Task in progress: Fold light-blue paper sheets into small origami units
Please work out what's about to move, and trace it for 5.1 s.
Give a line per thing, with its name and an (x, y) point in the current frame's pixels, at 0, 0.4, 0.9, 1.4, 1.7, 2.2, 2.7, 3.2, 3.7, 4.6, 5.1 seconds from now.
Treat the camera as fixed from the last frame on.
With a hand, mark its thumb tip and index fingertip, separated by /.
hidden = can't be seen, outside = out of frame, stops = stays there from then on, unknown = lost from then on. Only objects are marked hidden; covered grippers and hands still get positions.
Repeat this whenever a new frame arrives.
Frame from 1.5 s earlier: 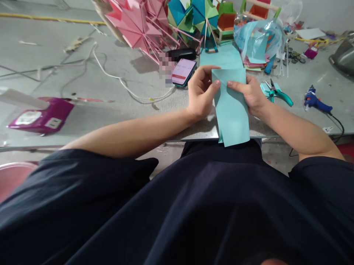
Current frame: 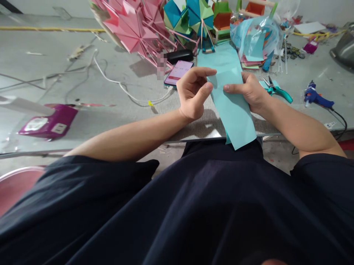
folded light-blue paper sheet: (233, 108) (233, 108) (234, 108) (233, 106) (234, 106) (233, 105) (229, 102) (229, 102) (229, 102) (229, 107) (229, 109)
left hand: (209, 80)/(203, 75) (215, 76)/(204, 77) (216, 77)/(198, 68) (212, 80)/(201, 71) (213, 79)/(205, 71) (223, 83)/(220, 91) (221, 82)/(215, 91) stops
right hand: (210, 79)/(222, 82) (212, 82)/(221, 82) (216, 70)/(225, 78) (225, 54)/(241, 76) (226, 54)/(243, 76) (225, 55)/(243, 77) (213, 72)/(233, 85) (214, 68)/(228, 85) (212, 74)/(227, 83) (214, 81)/(225, 71) (216, 83)/(223, 75)

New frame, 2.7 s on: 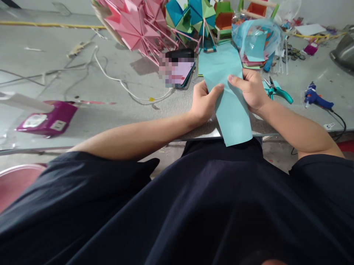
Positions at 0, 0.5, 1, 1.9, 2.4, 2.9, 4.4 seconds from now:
folded light-blue paper sheet: (230, 102) (230, 102) (230, 102) (230, 107) (230, 108) (232, 108) (241, 108)
left hand: (223, 82)/(216, 90) (223, 81)/(215, 91) (223, 81)/(215, 91) (222, 81)/(215, 88) (223, 82)/(216, 90) (209, 81)/(213, 69) (217, 75)/(214, 76)
right hand: (215, 71)/(235, 85) (216, 68)/(229, 85) (213, 73)/(228, 83) (215, 80)/(227, 71) (217, 83)/(225, 75) (224, 79)/(225, 74) (226, 79)/(229, 68)

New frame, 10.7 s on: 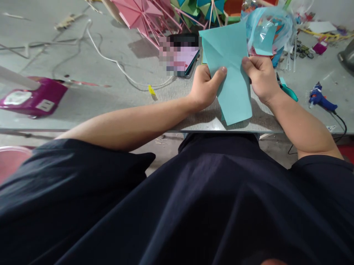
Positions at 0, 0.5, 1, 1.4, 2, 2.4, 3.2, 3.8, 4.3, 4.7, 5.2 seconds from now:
folded light-blue paper sheet: (230, 72) (229, 71) (227, 64) (219, 54) (218, 53) (218, 53) (223, 59) (218, 49) (205, 39) (204, 36) (223, 45)
left hand: (226, 64)/(213, 81) (225, 63)/(211, 81) (221, 58)/(211, 76) (210, 54)/(203, 73) (221, 57)/(209, 64) (230, 73)/(213, 60) (233, 74)/(213, 61) (231, 61)/(209, 60) (219, 52)/(202, 52) unknown
right hand: (228, 42)/(246, 75) (228, 48)/(253, 76) (236, 47)/(256, 77) (224, 67)/(239, 76) (216, 74)/(234, 75) (216, 76)/(235, 77) (236, 47)/(253, 74) (241, 42)/(263, 73) (229, 67)/(240, 64) (217, 78)/(235, 77) (229, 73)/(238, 72)

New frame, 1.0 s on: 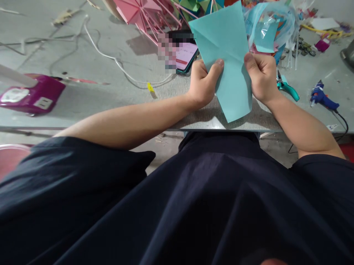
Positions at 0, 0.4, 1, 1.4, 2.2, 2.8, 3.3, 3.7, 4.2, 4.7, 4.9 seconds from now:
folded light-blue paper sheet: (228, 62) (220, 51) (219, 50) (219, 50) (224, 56) (218, 46) (206, 36) (204, 32) (223, 42) (233, 65) (234, 77)
left hand: (221, 55)/(212, 73) (211, 51)/(203, 70) (221, 54)/(209, 62) (231, 71)/(213, 58) (234, 71)/(214, 59) (232, 58)/(210, 57) (219, 49)/(203, 49) unknown
right hand: (238, 43)/(257, 74) (225, 65)/(240, 74) (217, 71)/(235, 73) (216, 74)/(236, 74) (237, 44)/(254, 71) (242, 39)/(264, 71) (229, 65)/(241, 62) (218, 76)/(235, 75) (230, 70)/(239, 69) (234, 52)/(246, 67) unknown

